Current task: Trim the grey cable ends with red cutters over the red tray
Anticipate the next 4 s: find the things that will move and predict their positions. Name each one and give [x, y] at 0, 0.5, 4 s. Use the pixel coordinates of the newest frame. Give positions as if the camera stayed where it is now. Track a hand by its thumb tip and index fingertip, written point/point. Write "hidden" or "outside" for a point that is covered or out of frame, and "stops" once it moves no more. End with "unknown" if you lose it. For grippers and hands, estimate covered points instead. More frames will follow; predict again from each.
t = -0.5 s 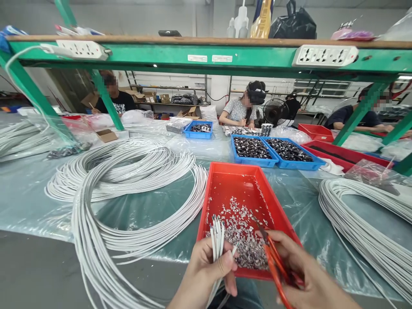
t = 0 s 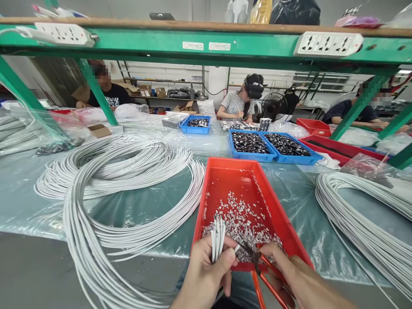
red-handled cutters: [266, 261] [261, 270] hidden
bundle of grey cables: [218, 243] [219, 243] [205, 255]

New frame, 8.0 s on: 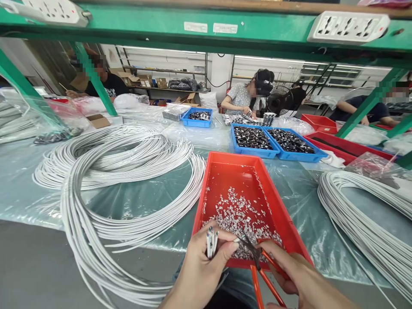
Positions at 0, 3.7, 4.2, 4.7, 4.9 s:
red-handled cutters: [259, 264] [275, 239] [259, 255] [257, 259] [256, 261]
bundle of grey cables: [212, 244] [216, 220] [218, 228] [218, 232] [217, 232]
left hand: [235, 240]/[237, 248] [232, 226]/[231, 226] [236, 231]/[238, 233] [238, 234]/[237, 244] [238, 234]/[236, 243]
right hand: [268, 304]/[251, 246] [266, 260]/[266, 221] [270, 278]/[254, 237] [260, 298]/[247, 245] [259, 294]/[249, 242]

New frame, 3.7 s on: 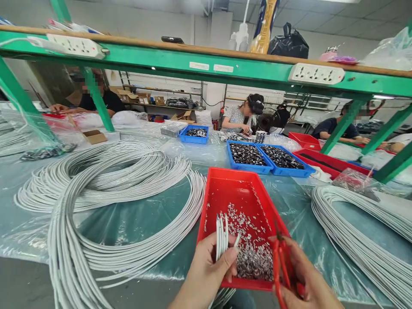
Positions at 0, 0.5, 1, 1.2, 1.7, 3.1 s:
red-handled cutters: [280, 259] [267, 278] [264, 283] [264, 285] [298, 270] [277, 277]
bundle of grey cables: [222, 241] [224, 250] [224, 254] [224, 254] [229, 263] [229, 258]
left hand: [239, 246]/[237, 247] [243, 252]/[244, 254] [244, 255]/[244, 266] [245, 255]/[243, 265] [255, 270]/[249, 291] [256, 259]/[248, 274]
right hand: [274, 283]/[269, 240] [280, 304]/[260, 258] outside/[254, 268] outside/[255, 263] [258, 278]/[251, 269] [251, 264]/[261, 276]

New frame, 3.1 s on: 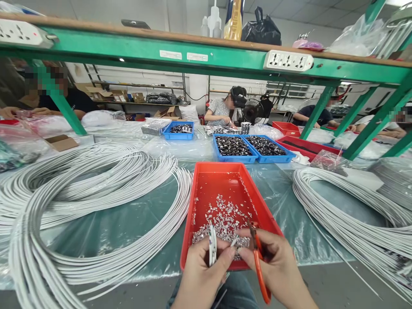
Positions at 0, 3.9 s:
red-handled cutters: [257, 256] [259, 219]
bundle of grey cables: [213, 247] [211, 218]
left hand: [238, 243]/[232, 258] [215, 222]/[213, 208]
right hand: [234, 249]/[244, 258] [258, 228]/[241, 215]

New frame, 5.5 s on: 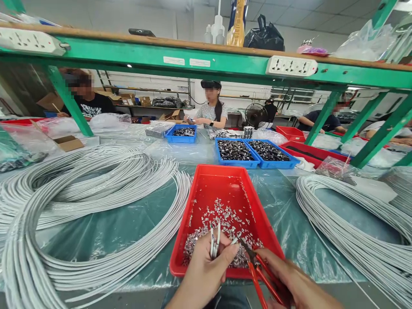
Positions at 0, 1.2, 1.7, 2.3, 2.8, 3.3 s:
red-handled cutters: hidden [267, 251] [275, 239] [265, 231] [276, 252] [241, 270]
bundle of grey cables: [215, 245] [217, 250] [215, 246] [212, 243] [197, 255] [213, 269]

